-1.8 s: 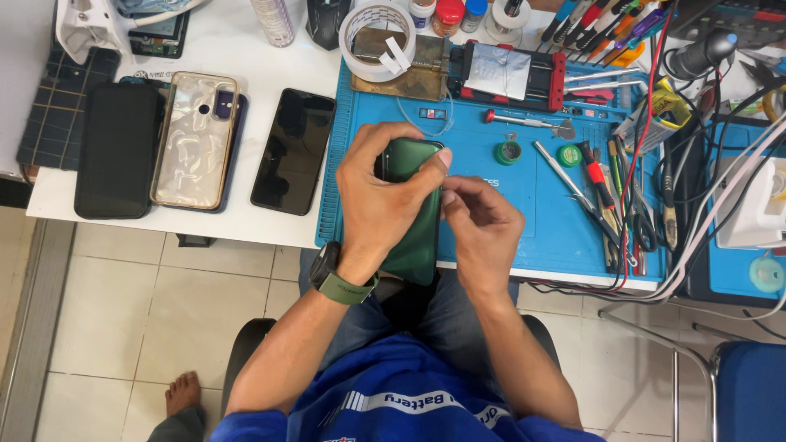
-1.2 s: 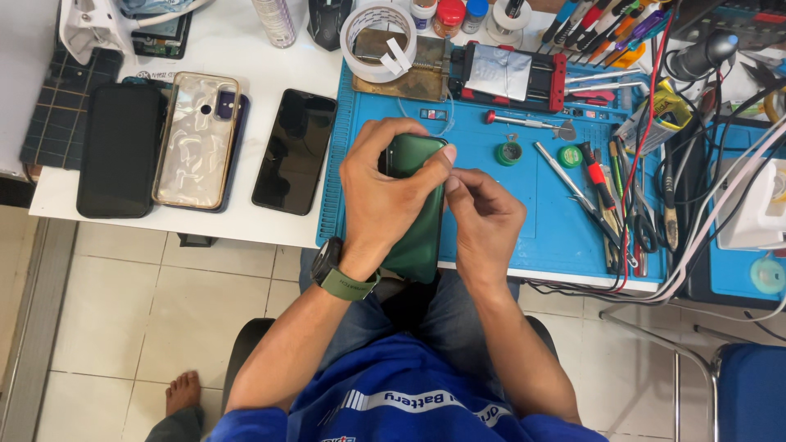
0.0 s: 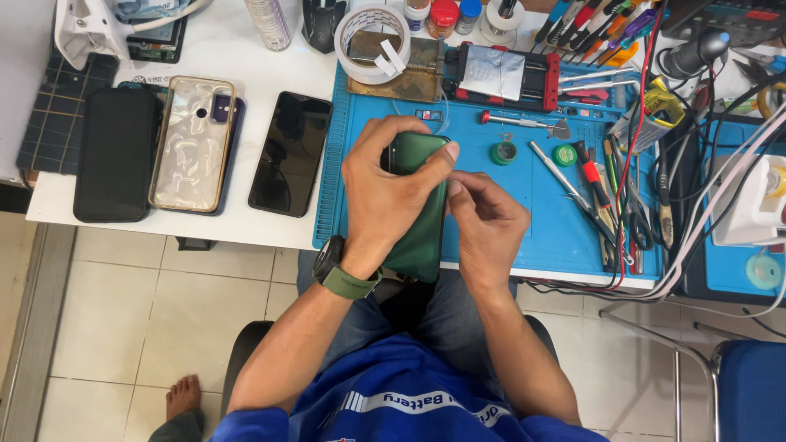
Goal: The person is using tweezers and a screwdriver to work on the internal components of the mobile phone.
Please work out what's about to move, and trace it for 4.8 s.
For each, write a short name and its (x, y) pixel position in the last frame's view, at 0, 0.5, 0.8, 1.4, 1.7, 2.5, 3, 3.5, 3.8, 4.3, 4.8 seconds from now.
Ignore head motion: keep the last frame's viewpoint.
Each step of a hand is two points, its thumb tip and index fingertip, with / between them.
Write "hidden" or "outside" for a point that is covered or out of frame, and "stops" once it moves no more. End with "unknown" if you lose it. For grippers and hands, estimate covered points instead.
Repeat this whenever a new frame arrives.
left hand: (451, 144)/(427, 130) (454, 149)/(431, 134) (453, 146)/(430, 131) (438, 135)/(417, 123) (448, 144)/(424, 129) (437, 131)/(415, 120) (437, 130)/(414, 117) (442, 131)/(418, 117) stops
right hand: (449, 183)/(445, 174) (450, 192)/(444, 187) (450, 178)/(444, 172) (439, 226)/(438, 218) (449, 170)/(443, 167) (438, 232)/(435, 227) (435, 239)/(434, 230) (441, 222)/(437, 215) (436, 244)/(437, 228) (441, 221)/(439, 213) (449, 230)/(442, 218)

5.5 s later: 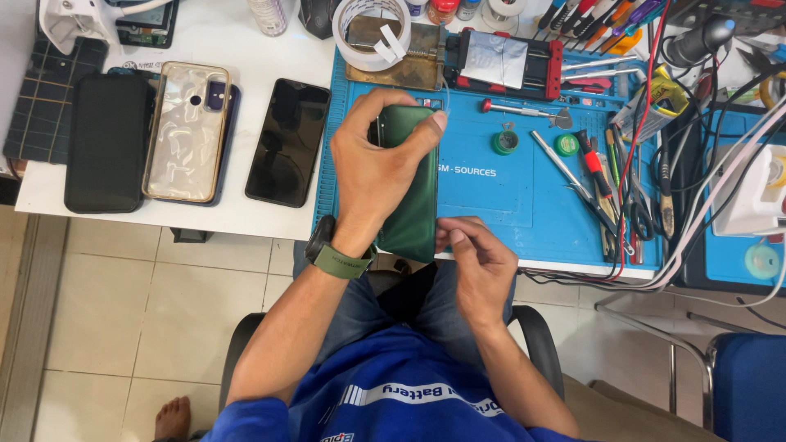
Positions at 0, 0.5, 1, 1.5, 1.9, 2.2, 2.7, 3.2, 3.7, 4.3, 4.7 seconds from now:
green smartphone: (407, 184) (406, 185) (407, 185) (400, 180) (402, 179) (395, 173) (406, 183) (413, 193) (425, 214) (421, 211) (420, 211)
left hand: (439, 117)/(417, 104) (438, 117)/(416, 104) (436, 115)/(415, 105) (430, 108)/(408, 102) (434, 105)/(410, 97) (421, 99)/(405, 99) (436, 111)/(418, 104) (450, 126)/(429, 113) (467, 150)/(447, 139) (459, 148)/(438, 137) (455, 147)/(434, 135)
right hand: (451, 231)/(442, 219) (438, 229)/(434, 225) (441, 224)/(434, 219) (438, 240)/(435, 218) (436, 232)/(432, 225) (445, 262)/(437, 258) (452, 260)/(451, 240) (462, 218)/(471, 212) (479, 167)/(458, 160) (467, 148)/(456, 148) (467, 152)/(453, 147)

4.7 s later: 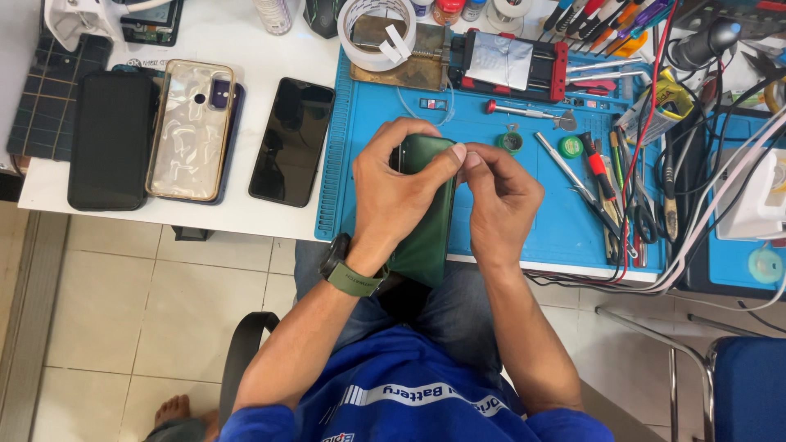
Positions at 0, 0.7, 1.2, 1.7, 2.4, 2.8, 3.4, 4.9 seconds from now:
green smartphone: (422, 211) (420, 210) (416, 207) (410, 201) (405, 202) (406, 202) (406, 197) (405, 194)
left hand: (459, 148)/(438, 135) (456, 145)/(436, 132) (452, 144)/(431, 131) (441, 140)/(422, 126) (438, 136)/(417, 123) (439, 136)/(417, 124) (438, 129)/(417, 118) (436, 130)/(418, 121)
right hand: (470, 153)/(457, 147) (464, 147)/(453, 144) (465, 157)/(453, 145) (446, 163)/(442, 142) (445, 166)/(439, 140) (448, 149)/(441, 135) (444, 144)/(437, 128) (441, 192)/(433, 185)

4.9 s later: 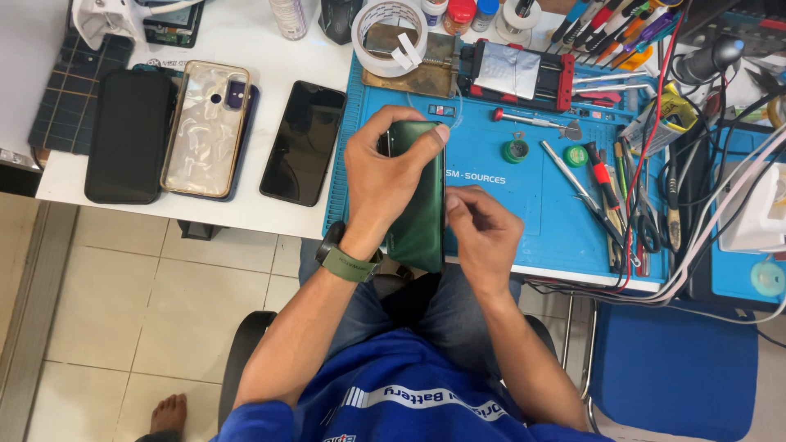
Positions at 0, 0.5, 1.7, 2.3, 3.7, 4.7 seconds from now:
green smartphone: (415, 196) (408, 188) (441, 192) (432, 194) (414, 193) (406, 190)
left hand: (447, 135)/(430, 126) (437, 126)/(420, 117) (488, 186)/(411, 97) (462, 224)/(458, 149) (438, 216)/(447, 152) (430, 208)/(431, 146)
right hand: (449, 195)/(442, 189) (440, 223)/(435, 215) (460, 253)/(440, 204) (526, 221)/(513, 200) (484, 193)/(480, 194) (481, 189)/(472, 187)

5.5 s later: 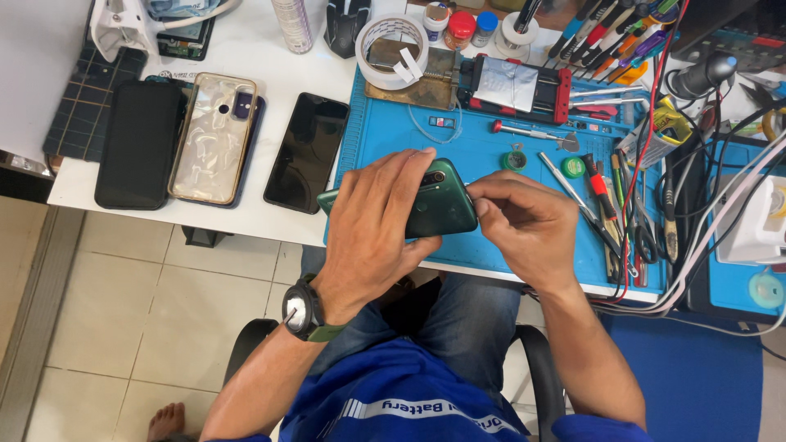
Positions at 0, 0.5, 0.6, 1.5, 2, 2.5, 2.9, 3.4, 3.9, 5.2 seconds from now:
green smartphone: (403, 199) (403, 201) (401, 201) (406, 204) (402, 204) (405, 205) (407, 204) (409, 205) (408, 206) (403, 180)
left hand: (427, 219)/(429, 158) (434, 219)/(425, 159) (431, 214)/(423, 160) (434, 213)/(424, 165) (434, 221)/(424, 164) (438, 229)/(426, 163) (435, 226)/(426, 162) (441, 229)/(427, 163) (437, 226)/(424, 163) (434, 147)/(386, 123)
right hand: (475, 200)/(467, 196) (475, 188)/(469, 192) (476, 192)/(467, 189) (472, 191)/(464, 190) (473, 192)/(465, 188) (470, 193)/(466, 191) (478, 197)/(468, 189) (475, 190)/(468, 188) (476, 195)/(467, 190) (444, 211)/(438, 195)

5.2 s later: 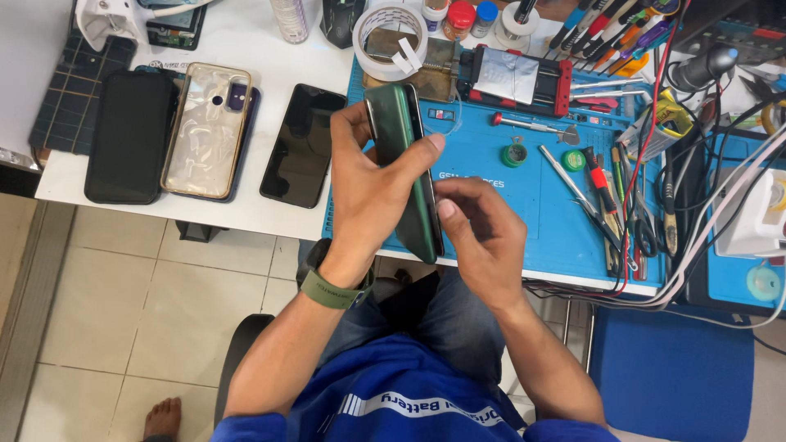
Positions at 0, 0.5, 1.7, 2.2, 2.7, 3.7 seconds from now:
green smartphone: (404, 172) (398, 136) (403, 124) (408, 122) (407, 124) (411, 118)
left hand: (436, 138)/(386, 114) (418, 97)/(374, 88) (425, 84)/(377, 81) (429, 82)/(378, 80) (429, 85)/(378, 82) (433, 75)/(375, 73)
right hand: (445, 204)/(439, 188) (447, 226)/(444, 205) (455, 208)/(450, 187) (470, 201)/(464, 206) (465, 204)/(457, 197) (468, 202)/(460, 192)

